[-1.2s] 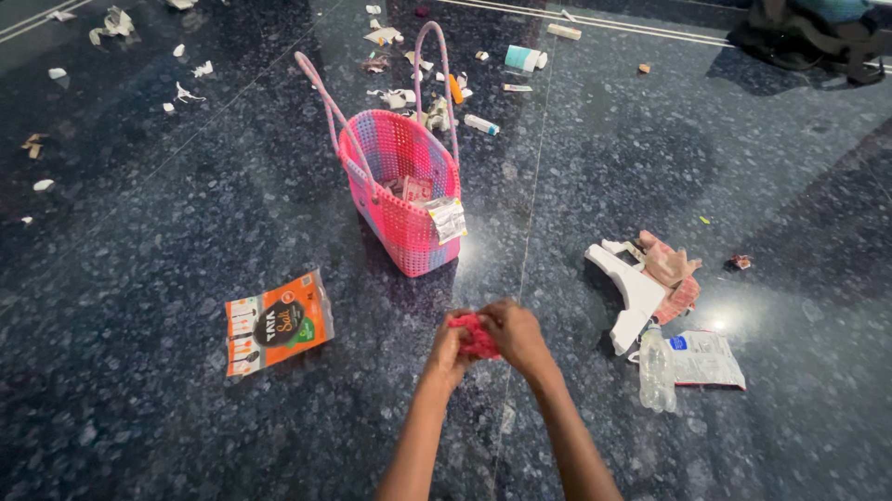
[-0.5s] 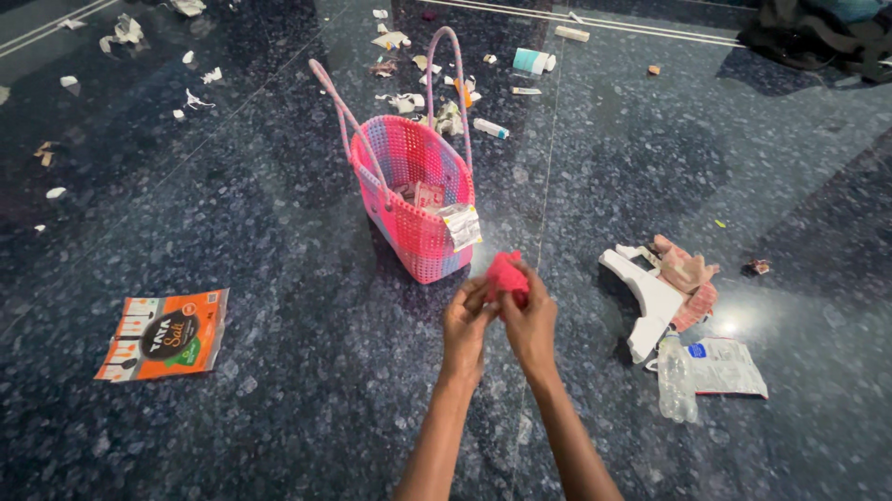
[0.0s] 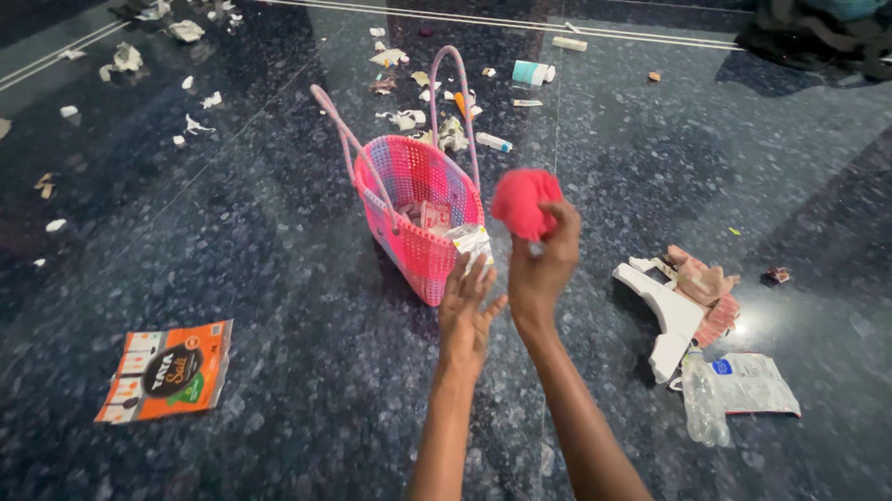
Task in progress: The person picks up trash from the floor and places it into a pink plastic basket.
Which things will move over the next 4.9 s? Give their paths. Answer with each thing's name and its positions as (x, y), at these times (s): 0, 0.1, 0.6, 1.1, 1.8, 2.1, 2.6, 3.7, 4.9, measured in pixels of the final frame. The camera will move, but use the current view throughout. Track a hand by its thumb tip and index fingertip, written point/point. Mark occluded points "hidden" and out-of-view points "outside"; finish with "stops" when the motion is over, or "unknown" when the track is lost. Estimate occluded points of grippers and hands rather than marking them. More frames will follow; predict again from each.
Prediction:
crumpled red cloth: (525, 202) (479, 155) (407, 216) stops
white L-shaped foam piece: (670, 313) (670, 313) (670, 313) (670, 313) (670, 313) (670, 313) (695, 321) (678, 263) (508, 164)
left hand: (481, 283)/(466, 254) (468, 269)/(457, 244) (479, 284)/(471, 259) (551, 338)/(553, 323) (599, 367)/(599, 356) (603, 369)/(599, 357) (661, 377)/(652, 367) (716, 349)/(696, 329) (538, 225)/(528, 208)
right hand: (519, 225)/(544, 204) (474, 193)/(507, 156) (496, 260)/(512, 232) (558, 343)/(563, 325) (641, 377)/(657, 360) (664, 379)/(676, 361) (676, 388)/(693, 362) (747, 331)/(741, 332) (576, 236)/(581, 228)

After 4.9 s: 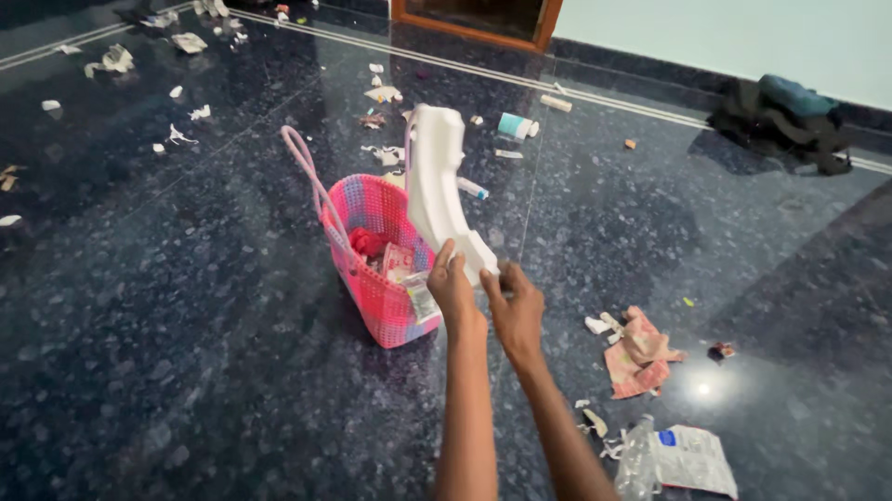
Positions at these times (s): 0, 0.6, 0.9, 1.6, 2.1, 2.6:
white L-shaped foam piece: (438, 192) (343, 178) (359, 186) (362, 211) (374, 220) (374, 220)
left hand: (458, 255)/(453, 237) (384, 200)/(390, 189) (370, 194)/(374, 185) (420, 206)/(427, 210) (549, 292)/(547, 287) (572, 406)/(574, 407)
right hand: (484, 271)/(494, 264) (384, 214)/(394, 210) (392, 235)/(398, 231) (424, 235)/(428, 239) (526, 326)/(535, 327) (603, 411)/(619, 394)

